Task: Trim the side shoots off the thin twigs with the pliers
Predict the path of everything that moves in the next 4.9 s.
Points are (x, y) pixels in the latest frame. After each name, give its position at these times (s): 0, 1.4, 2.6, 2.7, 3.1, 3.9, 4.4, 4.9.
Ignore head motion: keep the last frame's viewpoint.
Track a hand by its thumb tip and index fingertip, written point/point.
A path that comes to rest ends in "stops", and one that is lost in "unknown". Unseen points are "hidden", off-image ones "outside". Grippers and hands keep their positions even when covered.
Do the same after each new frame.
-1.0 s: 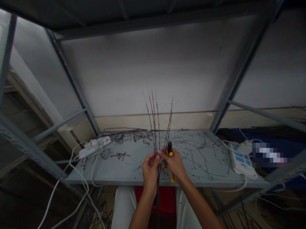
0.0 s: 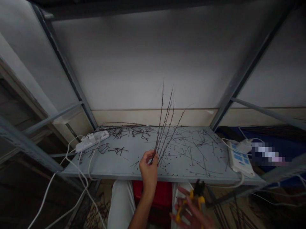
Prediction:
yellow-handled cutting pliers: hidden (169, 158) (173, 149) (173, 150) (171, 150) (177, 138) (178, 139) (174, 149)
bunch of thin dark twigs: (157, 149) (156, 154) (158, 162) (158, 162) (159, 161) (166, 155) (165, 150) (163, 155)
left hand: (158, 154)/(156, 152) (157, 158)/(153, 155) (156, 164)/(154, 161) (156, 164)/(154, 161) (156, 164)/(154, 159) (163, 164)/(155, 151) (167, 149)/(166, 147) (165, 152)/(167, 154)

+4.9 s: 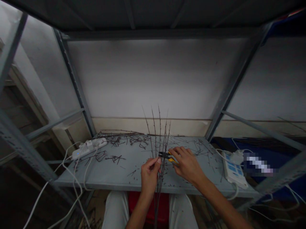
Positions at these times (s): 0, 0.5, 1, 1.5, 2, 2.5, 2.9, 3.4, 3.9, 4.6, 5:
yellow-handled cutting pliers: (170, 158) (174, 153) (170, 140) (173, 136) (177, 140) (177, 149) (181, 138) (181, 127) (181, 125) (178, 132) (179, 135)
bunch of thin dark twigs: (160, 163) (156, 157) (159, 155) (161, 156) (164, 156) (163, 156) (162, 153) (162, 151) (166, 150) (162, 145) (161, 146)
left hand: (162, 160)/(163, 162) (159, 159)/(159, 157) (162, 160)/(163, 159) (164, 161)/(165, 161) (167, 148)/(167, 148) (167, 151)/(168, 151) (165, 151)/(166, 153) (166, 153)/(167, 156) (167, 154)/(169, 156) (168, 140)/(168, 140) (168, 140)/(168, 142)
right hand: (176, 161)/(169, 152) (169, 155)/(168, 152) (163, 143)/(165, 142) (166, 138)/(167, 138) (174, 143)/(174, 138) (182, 153)/(176, 146) (173, 139)/(173, 139) (172, 130)/(173, 129) (173, 128)/(174, 127) (176, 135)/(175, 129) (189, 138)/(181, 131)

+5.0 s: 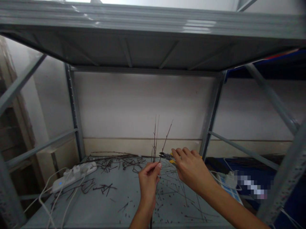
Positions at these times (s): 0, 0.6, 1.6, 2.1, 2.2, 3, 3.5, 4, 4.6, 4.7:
yellow-handled cutting pliers: (171, 158) (171, 158) (172, 157) (168, 150) (167, 150) (168, 150) (168, 152) (170, 154) (164, 204) (163, 210)
bunch of thin dark twigs: (155, 170) (155, 172) (154, 170) (157, 181) (154, 181) (153, 194) (156, 203) (149, 208) (153, 212) (153, 213)
left hand: (161, 164)/(161, 165) (161, 166)/(162, 164) (157, 166)/(157, 163) (157, 175)/(149, 157) (154, 175)/(148, 161) (145, 177)/(143, 171) (146, 197)/(138, 181) (146, 208)/(141, 197) (148, 209)/(148, 206) (149, 209)/(148, 206)
right hand: (181, 161)/(173, 154) (180, 161)/(175, 158) (168, 160)/(170, 161) (160, 153)/(162, 152) (160, 154)/(162, 153) (161, 153)/(163, 152) (160, 155)/(162, 154) (162, 157)/(164, 156) (159, 206)/(159, 199) (156, 214)/(158, 208)

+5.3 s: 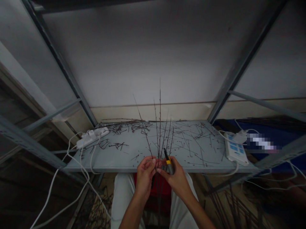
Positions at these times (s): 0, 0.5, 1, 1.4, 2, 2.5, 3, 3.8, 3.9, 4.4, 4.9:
yellow-handled cutting pliers: (168, 162) (170, 153) (174, 146) (175, 141) (177, 138) (175, 137) (177, 141) (176, 126) (176, 127) (176, 127) (184, 121)
bunch of thin dark twigs: (160, 159) (161, 158) (161, 157) (162, 155) (162, 153) (161, 146) (162, 149) (162, 145) (162, 143) (164, 142) (162, 139)
left hand: (155, 160)/(155, 159) (154, 161)/(155, 160) (156, 161)/(156, 161) (156, 161)/(157, 161) (158, 160)/(158, 161) (166, 144)/(162, 145) (164, 144)/(156, 149) (165, 146)/(158, 152) (166, 146)/(159, 152) (167, 138)/(166, 136) (168, 136)/(169, 136)
right hand: (160, 167)/(164, 161) (164, 156)/(165, 154) (166, 147)/(168, 146) (167, 142)/(169, 142) (168, 138)/(170, 138) (168, 139)/(169, 139) (180, 144)/(173, 135) (166, 130)/(168, 127) (166, 129)/(168, 128) (168, 128)/(169, 128) (192, 123)/(185, 115)

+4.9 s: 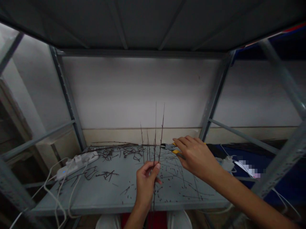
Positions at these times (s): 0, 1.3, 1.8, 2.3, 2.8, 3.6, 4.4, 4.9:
yellow-handled cutting pliers: (174, 148) (169, 139) (174, 128) (174, 130) (169, 131) (166, 138) (167, 143) (167, 149)
bunch of thin dark twigs: (154, 167) (152, 163) (150, 162) (154, 157) (158, 156) (157, 160) (163, 180) (161, 180)
left hand: (159, 164)/(160, 164) (158, 168)/(158, 167) (158, 169)/(157, 169) (160, 157)/(155, 158) (159, 146)/(159, 147) (156, 146)/(155, 147) (153, 155)/(154, 156) (154, 157)/(153, 156)
right hand: (180, 151)/(174, 143) (161, 144)/(163, 143) (164, 131)/(166, 130) (163, 132)/(165, 132) (161, 133)/(162, 132) (170, 137)/(164, 135) (162, 144)/(163, 145) (168, 150)/(163, 142)

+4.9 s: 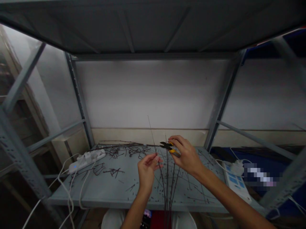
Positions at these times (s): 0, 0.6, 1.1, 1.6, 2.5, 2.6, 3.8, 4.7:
yellow-handled cutting pliers: (172, 149) (166, 152) (168, 144) (169, 140) (171, 134) (174, 132) (166, 156) (174, 136)
bunch of thin dark twigs: (166, 178) (165, 175) (162, 170) (161, 172) (159, 174) (159, 174) (160, 166) (159, 169)
left hand: (159, 156)/(158, 155) (158, 157)/(159, 157) (155, 155)/(155, 154) (155, 156)/(155, 155) (150, 158)/(151, 157) (150, 159)/(151, 157) (161, 144)/(161, 147) (160, 145)/(158, 151)
right hand: (172, 150)/(167, 142) (173, 152)/(163, 148) (164, 145)/(163, 145) unknown

